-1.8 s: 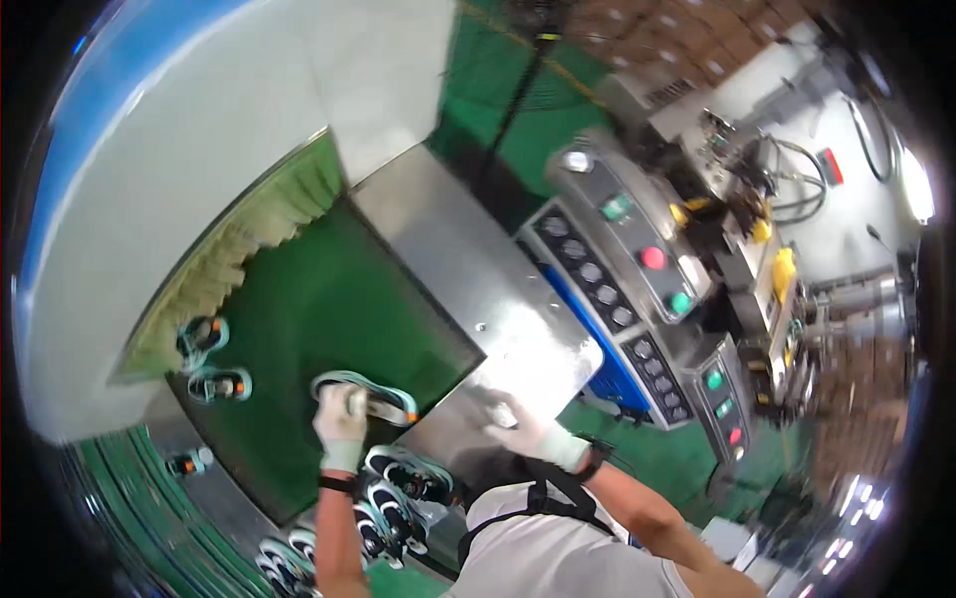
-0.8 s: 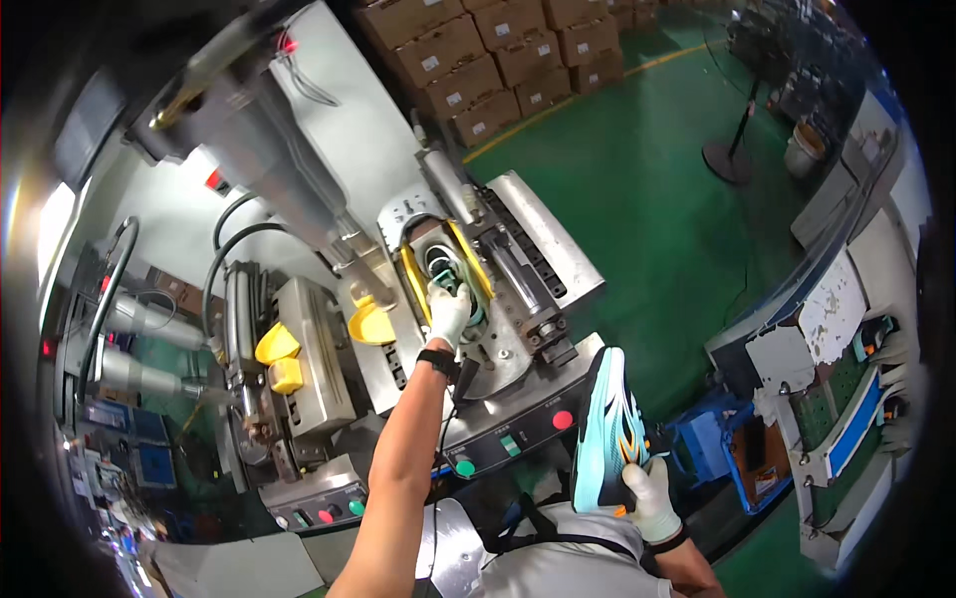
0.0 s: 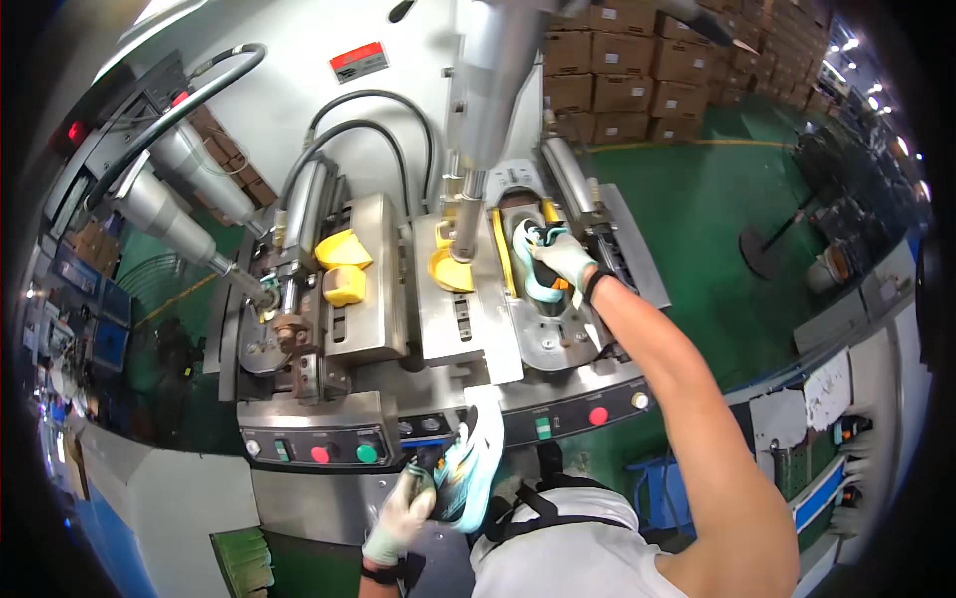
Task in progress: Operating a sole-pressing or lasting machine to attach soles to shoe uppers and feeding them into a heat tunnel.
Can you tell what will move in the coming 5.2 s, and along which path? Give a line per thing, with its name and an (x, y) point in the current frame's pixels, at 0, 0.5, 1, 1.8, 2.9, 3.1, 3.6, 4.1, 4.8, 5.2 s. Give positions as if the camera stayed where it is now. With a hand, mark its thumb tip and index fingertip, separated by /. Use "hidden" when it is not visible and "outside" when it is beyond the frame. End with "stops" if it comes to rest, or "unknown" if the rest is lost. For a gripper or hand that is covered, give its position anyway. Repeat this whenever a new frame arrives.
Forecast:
black and turquoise sneaker: (468, 466) (390, 521) (396, 532) stops
black and turquoise sneaker: (539, 263) (563, 203) hidden hidden (519, 218) (519, 218) (519, 218) (519, 218) (519, 218) hidden
black and turquoise sneaker: (269, 292) (269, 292) (269, 292) (269, 292) (269, 292) (269, 292) (301, 306) (299, 321) (315, 533) (381, 552)
black and turquoise sneaker: hidden hidden hidden (316, 581) (429, 402) (420, 399) (441, 415) (406, 394) (345, 282) (333, 275)
left hand: (431, 494)/(428, 475) (416, 521)/(399, 519) (340, 564)/(326, 556) (323, 582)/(312, 580) (297, 434)/(261, 409) (268, 384)/(237, 365) (294, 320)/(275, 308) (281, 332)/(285, 333) (329, 558)/(318, 550) (418, 563)/(394, 561)
right hand: (537, 252)/(543, 244) (547, 233)/(550, 226) (526, 415)/(506, 381) (532, 518)/(547, 489) (467, 436)/(434, 409) (456, 428)/(422, 402) (461, 457)/(442, 411) (415, 423)/(421, 382) (331, 284)/(343, 281) (323, 287)/(327, 281)

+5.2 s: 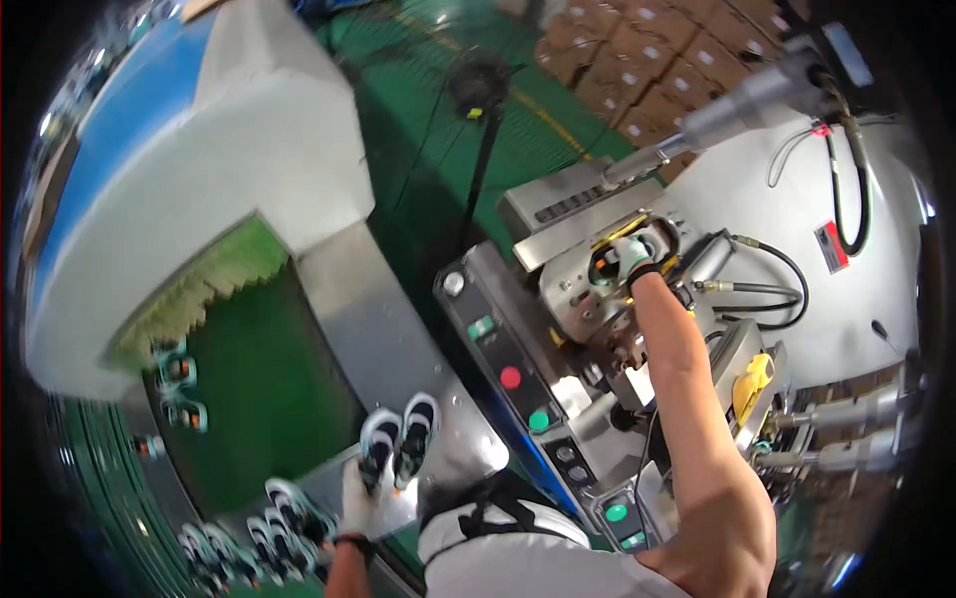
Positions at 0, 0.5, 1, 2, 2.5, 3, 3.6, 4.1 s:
black and turquoise sneaker: (415, 438) (415, 438) (416, 442) outside outside hidden hidden hidden
black and turquoise sneaker: (378, 448) (378, 444) (356, 435) outside outside hidden hidden hidden
black and turquoise sneaker: (185, 414) (185, 414) (185, 414) (185, 414) (185, 414) (185, 414) (179, 439) (397, 470)
left hand: (382, 481)/(364, 457) (391, 476)/(367, 451) (365, 457)/(354, 435) outside outside (242, 414)/(237, 409) (177, 436)/(173, 432) (417, 506)/(419, 493)
right hand: (612, 253)/(618, 254) (508, 437)/(529, 395) (408, 451)/(423, 442) outside outside (517, 556)/(527, 546) (496, 524)/(507, 512) (409, 508)/(421, 483)

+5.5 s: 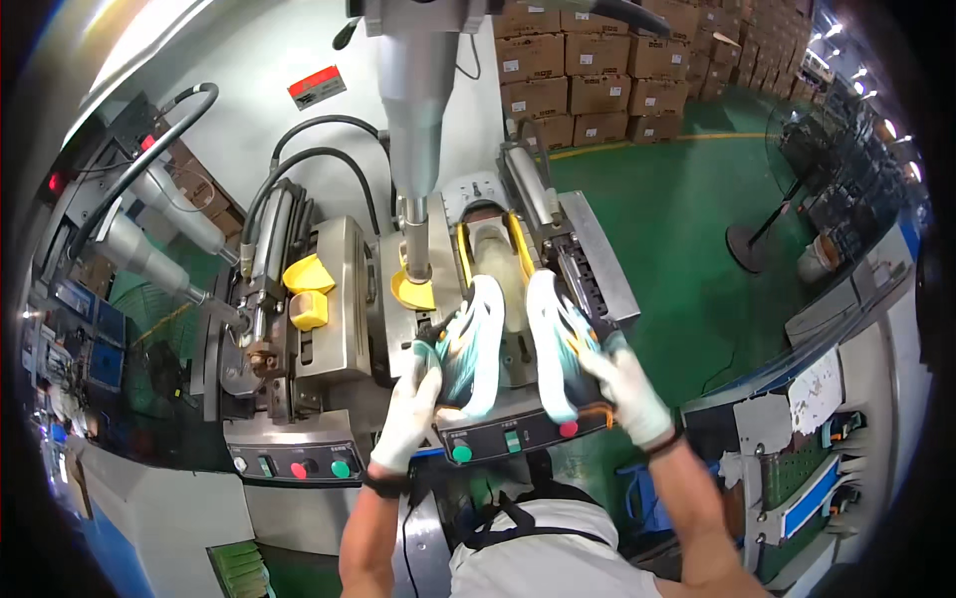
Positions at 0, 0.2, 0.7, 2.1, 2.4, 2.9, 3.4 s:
black and turquoise sneaker: (466, 348) (440, 485) (383, 537) stops
black and turquoise sneaker: (568, 347) (522, 269) (484, 267) hidden (499, 233) stops
black and turquoise sneaker: hidden hidden hidden (363, 589) (377, 579) (402, 461) (434, 423)
left hand: (440, 358)/(445, 344) (404, 511)/(400, 490) (413, 543)/(391, 543) (360, 592)/(350, 592) (352, 592)/(351, 573) (305, 483)/(278, 461) (260, 361)/(231, 348)
right hand: (585, 369)/(581, 341) (510, 262)/(521, 250) (494, 279)/(492, 270) (464, 546)/(470, 518) (396, 560)/(395, 559) (429, 491)/(393, 452) (457, 455)/(431, 428)

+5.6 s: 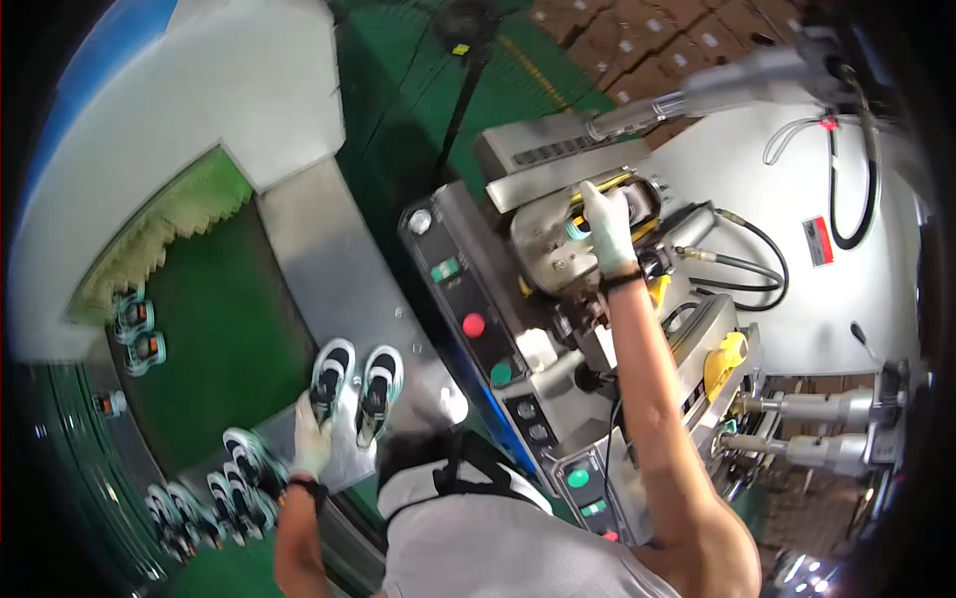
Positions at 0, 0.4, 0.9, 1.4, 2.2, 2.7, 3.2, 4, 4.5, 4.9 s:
black and turquoise sneaker: (378, 395) (378, 395) (381, 385) (500, 569) outside outside hidden hidden hidden hidden
black and turquoise sneaker: (330, 383) (333, 380) (334, 369) (505, 535) outside outside hidden hidden hidden hidden
black and turquoise sneaker: (145, 353) (145, 353) (145, 353) (145, 353) (145, 353) (145, 353) (145, 353) (145, 353) (202, 368) (517, 478)
left hand: (330, 426)/(309, 391) (343, 417)/(327, 392) (337, 401)/(325, 370) (462, 529)/(485, 506) outside outside (479, 538)/(506, 544) (153, 355)/(135, 353) (189, 361)/(190, 357) (505, 498)/(520, 490)
right hand: (582, 185)/(586, 198) (481, 396)/(509, 356) (379, 393)/(406, 383) (488, 565)/(498, 561) outside (628, 579)/(633, 574) (559, 504)/(562, 512) (327, 406)/(341, 386) (345, 438)/(371, 404) (477, 496)/(522, 479)

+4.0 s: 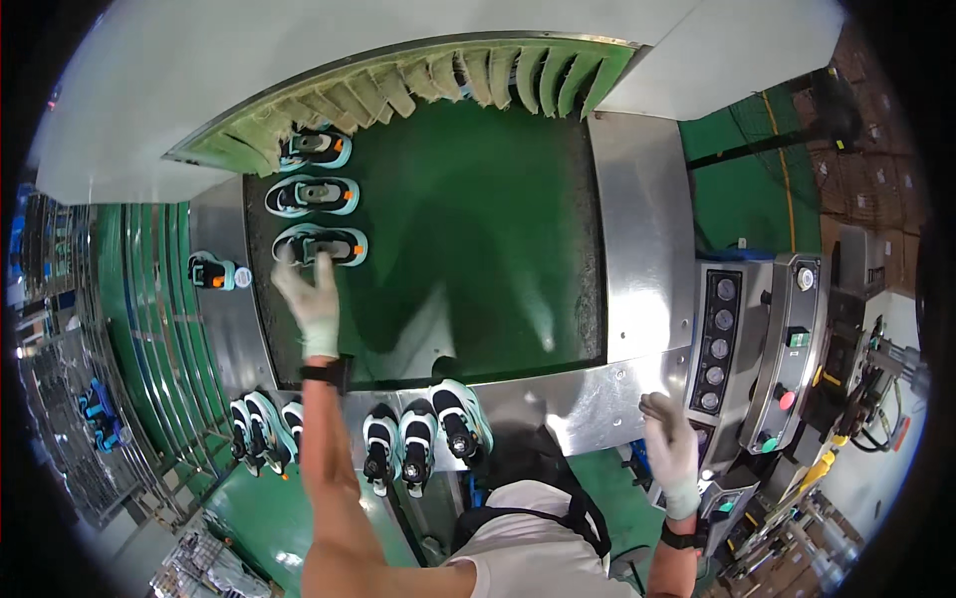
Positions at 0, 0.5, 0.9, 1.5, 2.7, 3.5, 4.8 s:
black and turquoise sneaker: hidden hidden (791, 544) (767, 475) (633, 366) (647, 388) (647, 388)
black and turquoise sneaker: (320, 247) (426, 302) (750, 516) (692, 588) (780, 489) hidden (796, 511)
black and turquoise sneaker: hidden hidden hidden hidden hidden (487, 81) (762, 514)
left hand: (323, 253)/(286, 240) (395, 280)/(394, 273) (723, 521)/(734, 517) (763, 481)/(774, 462) (606, 386)/(610, 361) (479, 91)/(479, 68) (810, 446)/(832, 428)
right hand: (649, 422)/(654, 398) (617, 443)/(653, 414) (699, 514)/(731, 507) (668, 587)/(669, 574) (772, 479)/(773, 477) (632, 521)/(648, 519) (743, 547)/(754, 511)

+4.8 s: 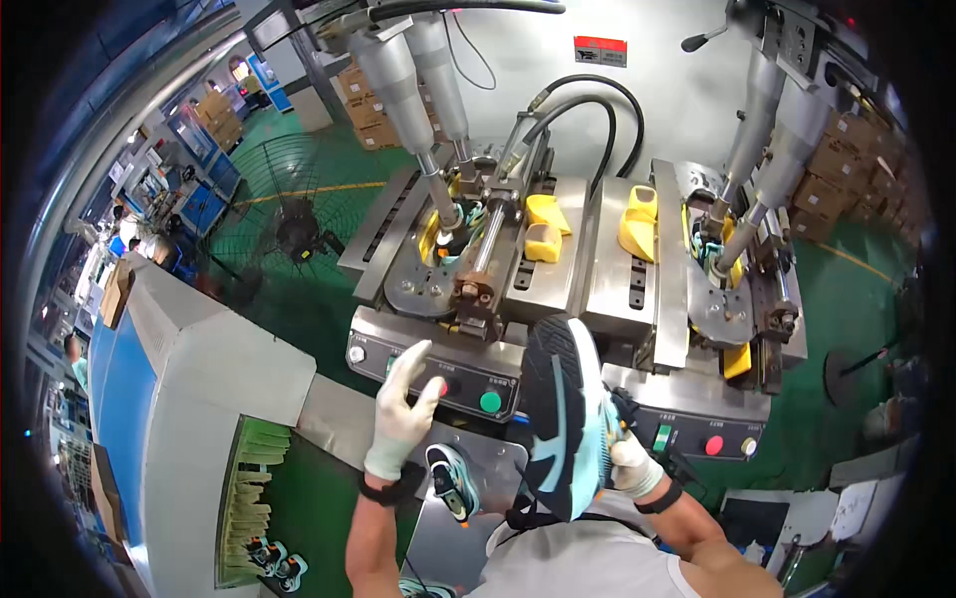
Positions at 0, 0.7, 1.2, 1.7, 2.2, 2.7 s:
black and turquoise sneaker: (462, 229) (471, 225) (448, 229) (373, 467) (399, 482) (414, 501)
black and turquoise sneaker: (571, 417) (614, 379) (572, 360) (479, 243) (506, 208) (453, 250)
left hand: (436, 382)/(425, 344) (473, 248)/(448, 227) (444, 228)/(422, 219) (392, 478)/(371, 474) (429, 510)/(409, 510) (449, 504)/(421, 498)
right hand: (608, 454)/(580, 418) (632, 413)/(614, 387) (581, 387)/(583, 355) (476, 229)/(481, 231) (467, 235)/(469, 237) (505, 412)/(509, 372)

